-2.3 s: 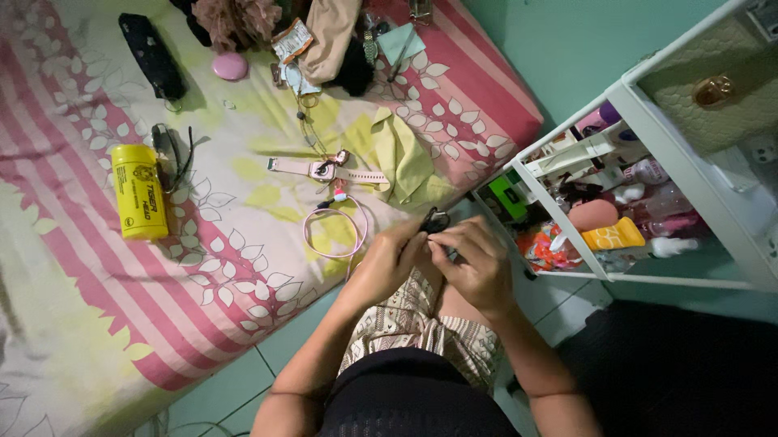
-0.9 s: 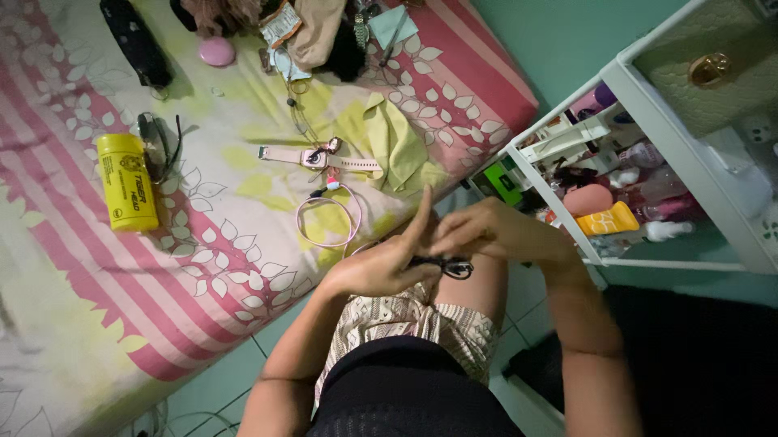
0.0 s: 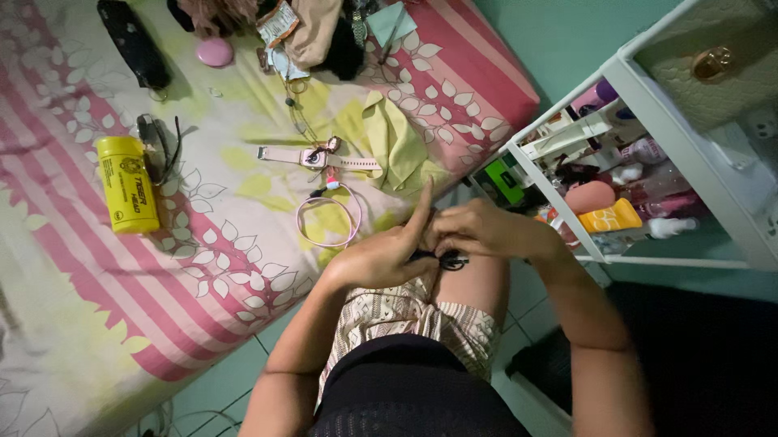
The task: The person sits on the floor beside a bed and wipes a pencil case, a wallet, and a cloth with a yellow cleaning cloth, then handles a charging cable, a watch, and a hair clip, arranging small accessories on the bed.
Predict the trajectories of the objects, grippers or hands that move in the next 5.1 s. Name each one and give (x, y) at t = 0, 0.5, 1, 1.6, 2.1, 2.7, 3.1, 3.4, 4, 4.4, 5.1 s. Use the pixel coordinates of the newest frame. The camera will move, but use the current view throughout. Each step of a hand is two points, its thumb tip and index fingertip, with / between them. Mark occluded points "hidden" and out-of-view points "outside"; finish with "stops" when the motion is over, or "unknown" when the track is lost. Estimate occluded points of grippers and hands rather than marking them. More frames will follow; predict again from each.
black charging cable: (447, 259) (436, 251) (430, 235) (423, 219) (427, 195) (437, 211) (429, 223) (437, 233) (445, 225) (450, 213) (441, 235)
left hand: (429, 266)/(423, 176) (424, 258)/(410, 174) (417, 247)/(421, 177) (415, 216)/(426, 224) (421, 206)/(426, 187) (420, 210)/(424, 205) (420, 223)/(427, 203) (423, 237)/(437, 230) (432, 229)/(440, 208) (416, 208)/(428, 200) (424, 234)/(435, 221)
right hand: (441, 252)/(435, 245) (433, 245)/(433, 238) (433, 244)/(410, 230) (438, 217)/(427, 206) (442, 196)/(447, 186) (452, 209)/(450, 205) (448, 225)/(445, 219) (446, 225)/(447, 220) (451, 226)/(454, 214) (469, 230)/(467, 215) (441, 230)/(437, 226)

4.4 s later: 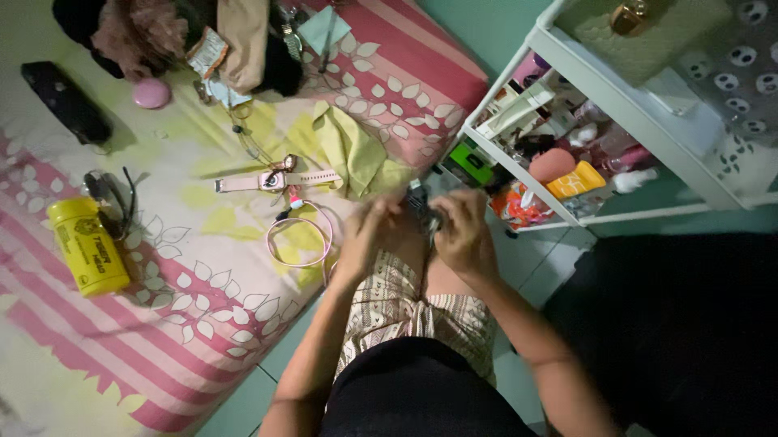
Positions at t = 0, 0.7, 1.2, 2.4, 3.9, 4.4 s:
black charging cable: (419, 206) (419, 228) (451, 228) (479, 208) (308, 156) (308, 156)
pink charging cable: (299, 234) (299, 234) (299, 234) (299, 234) (350, 205) (381, 237)
left hand: (387, 207)/(399, 196) (402, 230)/(410, 215) (456, 221)/(452, 218) (470, 204)/(473, 188) (328, 200)/(337, 221) (302, 185)/(320, 196)
right hand: (445, 218)/(439, 203) (420, 222)/(417, 218) (474, 193)/(473, 187) (470, 228)/(473, 225) (428, 112)/(416, 122) (396, 148)/(391, 108)

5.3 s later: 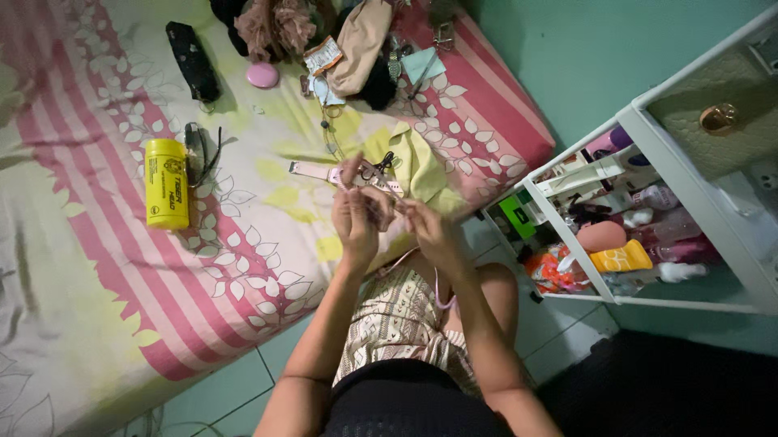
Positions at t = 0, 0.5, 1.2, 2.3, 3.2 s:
pink charging cable: (391, 225) (407, 222) (411, 232) (413, 224) (432, 255)
left hand: (354, 192)/(365, 161) (420, 228)/(425, 209) (404, 233)/(417, 251) (403, 229)/(427, 239) (435, 276)/(431, 280)
right hand: (407, 212)/(402, 206) (422, 259)/(426, 253) (418, 216)/(411, 207) (426, 212)/(418, 202) (450, 255)/(452, 242)

